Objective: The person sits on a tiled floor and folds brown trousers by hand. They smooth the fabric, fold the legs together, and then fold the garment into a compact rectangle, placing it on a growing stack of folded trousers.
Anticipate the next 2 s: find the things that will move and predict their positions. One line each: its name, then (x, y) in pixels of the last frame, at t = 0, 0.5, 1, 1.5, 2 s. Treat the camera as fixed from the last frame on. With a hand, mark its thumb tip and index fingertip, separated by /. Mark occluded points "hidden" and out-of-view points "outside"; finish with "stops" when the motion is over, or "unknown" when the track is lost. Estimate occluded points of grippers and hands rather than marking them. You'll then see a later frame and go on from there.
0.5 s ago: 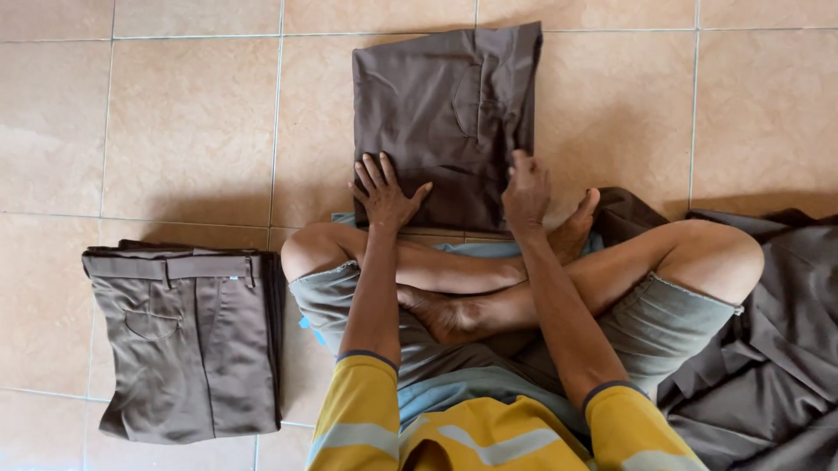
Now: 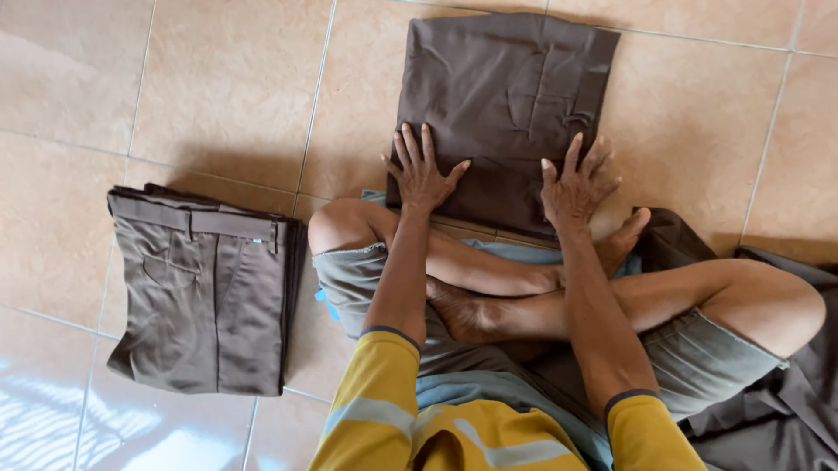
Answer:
left hand: (469, 167)/(424, 126) (415, 144)/(386, 131) (429, 144)/(386, 126) (434, 147)/(404, 124) (425, 143)/(390, 132)
right hand: (545, 159)/(580, 135) (573, 163)/(611, 161) (557, 160)/(604, 142) (557, 162)/(595, 140) (563, 158)/(605, 155)

